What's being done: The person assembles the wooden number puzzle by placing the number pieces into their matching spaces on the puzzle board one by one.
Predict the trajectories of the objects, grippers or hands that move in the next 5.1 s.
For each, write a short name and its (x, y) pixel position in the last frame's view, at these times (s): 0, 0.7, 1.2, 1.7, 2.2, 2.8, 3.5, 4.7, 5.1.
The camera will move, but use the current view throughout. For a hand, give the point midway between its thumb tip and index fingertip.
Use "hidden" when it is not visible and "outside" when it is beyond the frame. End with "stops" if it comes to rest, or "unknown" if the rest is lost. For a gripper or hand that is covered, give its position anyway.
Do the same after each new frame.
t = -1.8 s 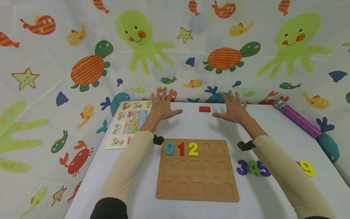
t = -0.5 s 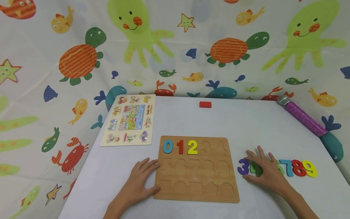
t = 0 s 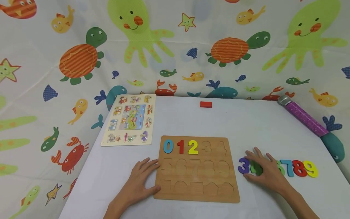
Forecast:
purple number 3 piece: (244, 165) (215, 150) (208, 147) stops
green number 4 piece: (255, 167) (255, 167) (255, 167) (255, 167) (255, 167) (255, 167) (256, 167) (225, 149) (222, 148)
right hand: (242, 166) (213, 151) (204, 148) (205, 149) (207, 148) (254, 163) (255, 168) (224, 150) (221, 149)

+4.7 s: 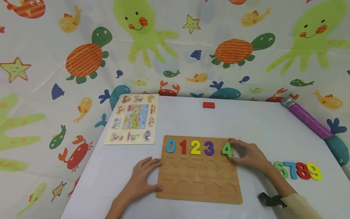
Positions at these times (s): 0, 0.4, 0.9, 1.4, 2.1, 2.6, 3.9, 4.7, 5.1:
purple number 5 piece: (270, 164) (270, 164) (270, 164) (270, 164) (270, 164) (271, 170) (216, 148) (175, 162) (171, 165)
right hand: (227, 151) (224, 150) (224, 150) (228, 148) (269, 169) (268, 169) (215, 149) (174, 164) (170, 166)

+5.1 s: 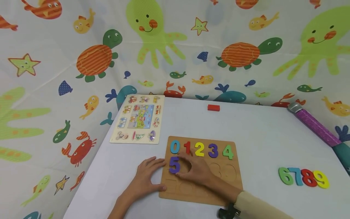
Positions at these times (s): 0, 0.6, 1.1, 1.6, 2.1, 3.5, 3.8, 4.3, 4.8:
green number 6 piece: (286, 176) (286, 176) (286, 176) (286, 176) (286, 176) (265, 158) (235, 153) (199, 161) (188, 167)
right hand: (173, 166) (172, 167) (174, 166) (233, 156) (283, 172) (262, 160) (234, 155) (197, 163) (186, 168)

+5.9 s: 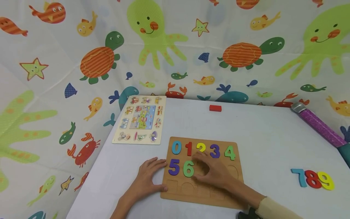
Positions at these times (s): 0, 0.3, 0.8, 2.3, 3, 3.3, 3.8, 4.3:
blue number 7 piece: (300, 176) (300, 176) (300, 174) (269, 157) (210, 164) (205, 167) stops
right hand: (191, 167) (224, 157) (294, 171) (269, 159) (210, 166) (203, 170) stops

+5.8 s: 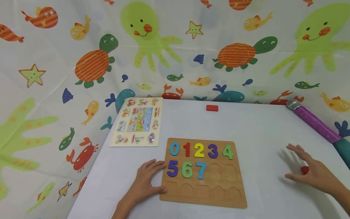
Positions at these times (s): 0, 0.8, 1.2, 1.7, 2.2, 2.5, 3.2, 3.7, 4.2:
red number 8 piece: (305, 170) (310, 174) (303, 167) (270, 156) (231, 159) (218, 167) (215, 170) stops
right hand: (283, 160) (308, 176) (302, 166) (270, 155) (229, 161) (216, 169) (214, 172) stops

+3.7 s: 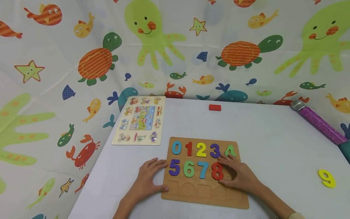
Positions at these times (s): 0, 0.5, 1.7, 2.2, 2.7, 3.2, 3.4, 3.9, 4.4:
yellow number 9 piece: (327, 178) (327, 178) (327, 178) (323, 174) (321, 171) (277, 158) (260, 158) (238, 165) hidden

